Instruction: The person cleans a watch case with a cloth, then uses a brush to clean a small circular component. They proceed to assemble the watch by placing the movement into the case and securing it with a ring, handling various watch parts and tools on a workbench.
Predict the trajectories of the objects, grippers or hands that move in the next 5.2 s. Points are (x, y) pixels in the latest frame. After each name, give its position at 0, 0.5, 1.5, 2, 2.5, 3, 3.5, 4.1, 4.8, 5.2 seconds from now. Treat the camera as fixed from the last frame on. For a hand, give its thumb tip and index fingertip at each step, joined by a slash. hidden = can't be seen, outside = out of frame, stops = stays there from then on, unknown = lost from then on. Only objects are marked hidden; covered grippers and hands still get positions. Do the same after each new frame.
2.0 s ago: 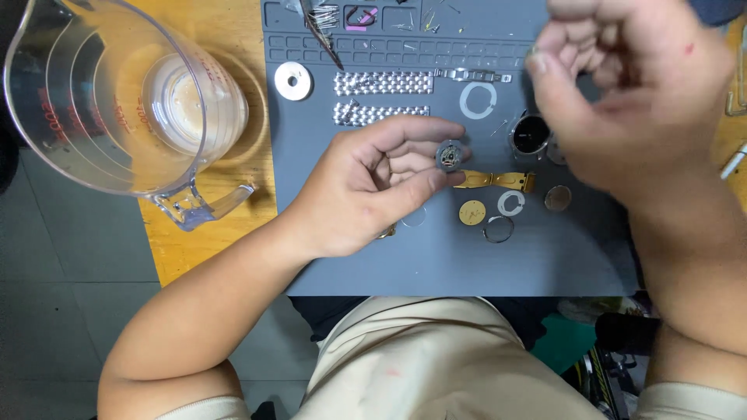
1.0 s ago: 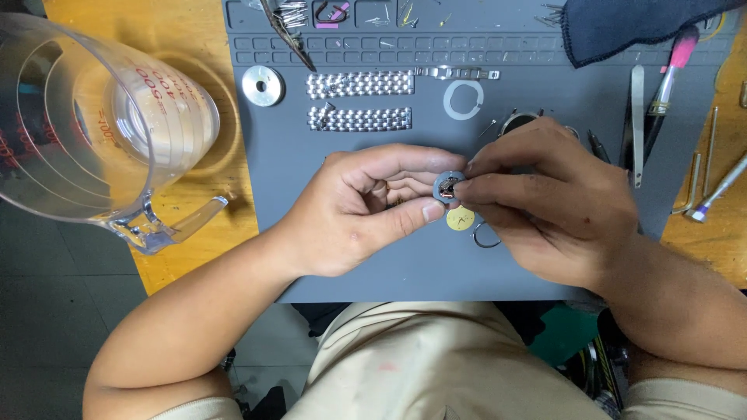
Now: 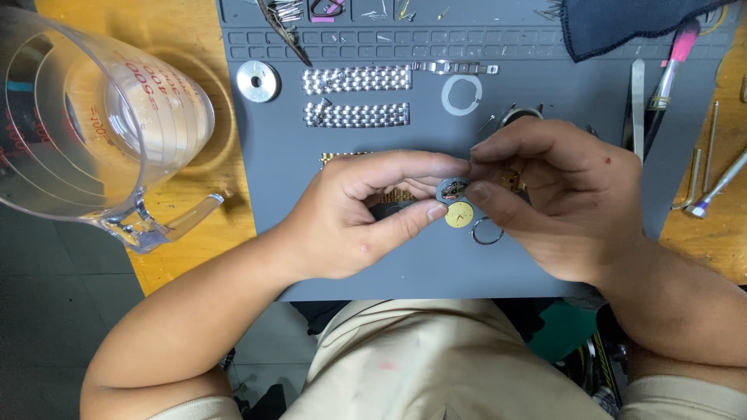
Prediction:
left hand: (438, 208)/(459, 168) (439, 201)/(462, 176) (436, 203)/(451, 173) (441, 206)/(457, 178) (440, 207)/(456, 178) (443, 206)/(464, 183) (444, 203)/(465, 184) (438, 207)/(458, 178) (438, 211)/(452, 162) (438, 216)/(454, 168)
right hand: (474, 192)/(485, 150) (467, 192)/(482, 155) (459, 186)/(478, 182) (467, 187)/(479, 183) (465, 190)/(480, 187) (467, 199)/(472, 192) (472, 201)/(484, 183) (471, 199)/(466, 171) (465, 189)/(469, 194) (454, 202)/(467, 200)

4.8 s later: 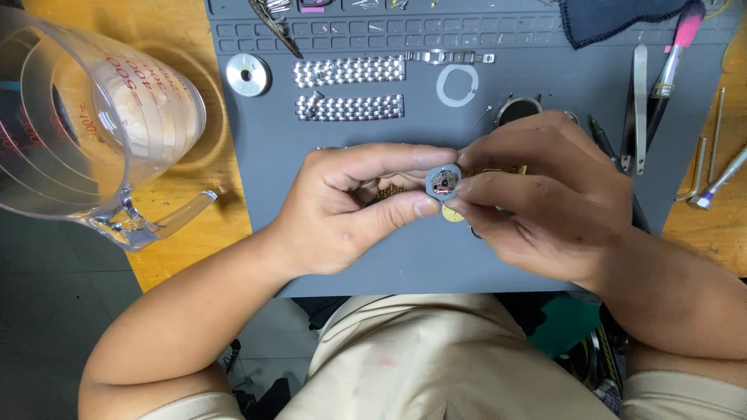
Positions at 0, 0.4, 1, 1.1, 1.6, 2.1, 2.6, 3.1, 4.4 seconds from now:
round blue-grey watch movement: (444, 182) (443, 189) (442, 194) (442, 195) (442, 199) (442, 201) (446, 191) (574, 151) (566, 140)
left hand: (432, 207)/(445, 155) (431, 212)/(447, 162) (431, 216)/(446, 167) (429, 219)/(445, 170) (427, 223)/(449, 174) (425, 222)/(452, 174) (431, 210)/(452, 170) (471, 238)/(481, 193) (535, 146)/(536, 86)
right hand: (459, 183)/(463, 188) (448, 197)/(461, 195) (444, 210)/(458, 198) (446, 211)/(455, 199) (454, 214)/(459, 206) (451, 218)/(456, 205) (465, 204)/(458, 192) (586, 151)/(602, 157) (529, 155)/(577, 120)

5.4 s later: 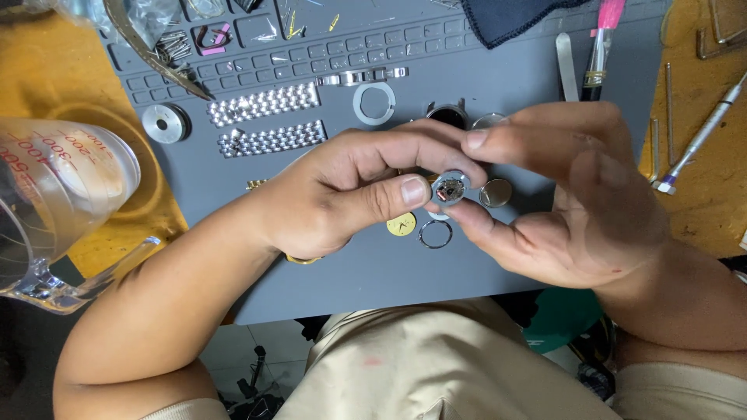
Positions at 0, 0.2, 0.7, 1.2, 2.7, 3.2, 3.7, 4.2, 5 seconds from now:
round blue-grey watch movement: (449, 189) (448, 191) (456, 185) (551, 75) (462, 155) (464, 162) (474, 184) (470, 200) (463, 197)
silver watch case: (447, 117) (447, 117) (447, 117) (447, 117) (455, 153) (458, 158) (463, 173) (463, 198) (459, 198)
left hand: (423, 191)/(477, 179) (419, 191)/(472, 173) (426, 195)/(477, 155) (441, 152)/(453, 84) (462, 192)/(448, 129) (466, 198)/(448, 136) (467, 214)/(452, 148) (477, 240)/(454, 175) (477, 237)/(455, 172)
right hand: (452, 196)/(586, 162) (448, 204)/(459, 164) (452, 204)/(464, 166) (548, 100)/(583, 60) (462, 170)/(476, 169) (466, 177)/(477, 173) (492, 195)/(490, 204) (492, 215)/(485, 220) (480, 209)/(475, 208)

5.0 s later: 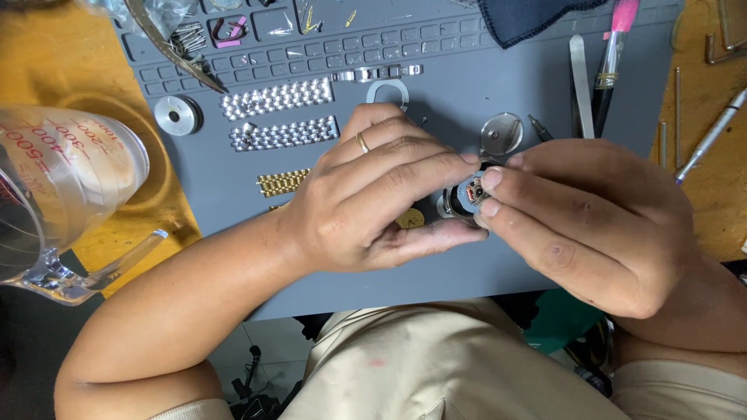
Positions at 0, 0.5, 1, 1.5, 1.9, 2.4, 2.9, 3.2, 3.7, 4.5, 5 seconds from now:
round blue-grey watch movement: (475, 191) (476, 194) (474, 192) (471, 192) (469, 194) (467, 200) (466, 205) (464, 206) (466, 216) stops
silver watch case: (469, 194) (468, 195) (464, 193) (463, 193) (462, 195) (464, 199) (462, 204) (461, 204) (465, 213) stops
left hand: (489, 231)/(470, 165) (483, 233)/(471, 169) (480, 232)/(473, 159) (477, 238)/(470, 159) (474, 239)/(472, 160) (461, 241)/(482, 146) (455, 239)/(486, 149) (453, 239)/(484, 152) (454, 246)/(491, 163) (448, 242)/(489, 156) (449, 243)/(490, 155)
right hand: (491, 204)/(488, 202) (489, 202)/(496, 201) (484, 205)/(489, 198) (488, 200)/(491, 196) (488, 207)/(485, 198) (483, 212)/(480, 193) (485, 219)/(482, 205) (486, 215)/(471, 205) (479, 226)/(471, 211) (479, 222)/(471, 204) (485, 227)/(475, 206)

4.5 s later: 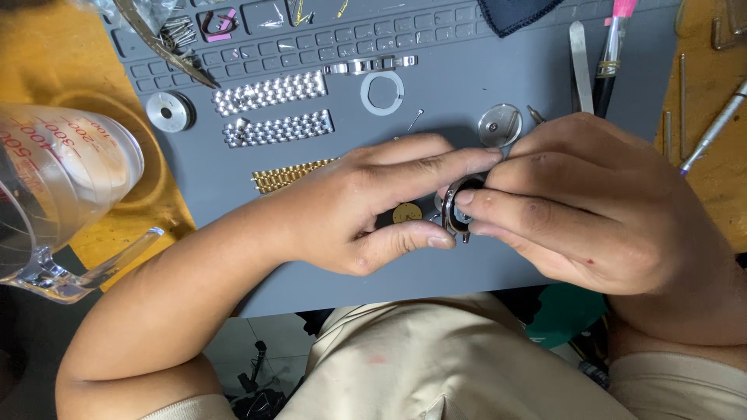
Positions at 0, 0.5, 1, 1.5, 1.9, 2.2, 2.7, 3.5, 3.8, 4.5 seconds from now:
round blue-grey watch movement: (463, 209) (465, 209) (463, 209) (462, 210) (463, 211) (463, 211) (462, 209) (459, 184) (460, 167) (459, 172)
silver watch case: (462, 207) (463, 207) (462, 206) (461, 206) (460, 209) (461, 208) (460, 208) (459, 180) (460, 164) (460, 167)
left hand: (447, 240)/(488, 151) (448, 241)/(489, 150) (454, 243)/(490, 149) (454, 243)/(490, 153) (453, 244)/(491, 159) (453, 245)/(491, 159) (451, 244)/(492, 158) (440, 202)/(476, 127) (441, 180)/(460, 143) (437, 183)/(460, 158)
right hand: (478, 219)/(470, 201) (484, 224)/(474, 203) (483, 218)/(471, 200) (481, 215)/(463, 204) (480, 224)/(459, 210) (476, 223)/(460, 210) (478, 224)/(464, 211) (477, 191)/(502, 144) (475, 182)/(497, 133) (472, 173)/(488, 158)

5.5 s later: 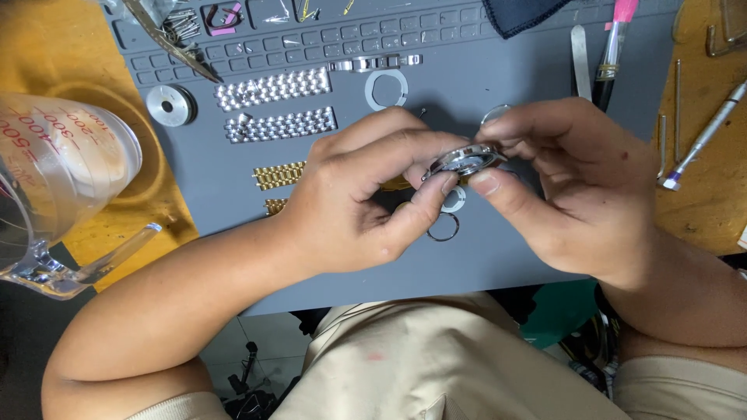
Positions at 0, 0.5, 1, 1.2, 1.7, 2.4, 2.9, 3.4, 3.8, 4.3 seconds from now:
silver watch case: (463, 162) (470, 169) (472, 168) (471, 170) (472, 170) (469, 176) (467, 180) (467, 169) (467, 157) (460, 162)
left hand: (445, 176)/(466, 146) (441, 184)/(465, 145) (449, 188)/(468, 148) (447, 187)/(467, 152) (455, 188)/(466, 155) (450, 190)/(465, 159) (448, 188)/(467, 161) (448, 183)/(458, 165) (456, 172)/(460, 154) (450, 166)/(453, 172)
right hand: (483, 176)/(501, 128) (483, 176)/(505, 142) (482, 175)/(502, 137) (480, 177)/(498, 144) (474, 181)/(498, 151) (471, 191)/(492, 155) (466, 186)/(489, 162) (469, 178)/(492, 154) (468, 177)/(472, 144) (490, 173)/(470, 141)

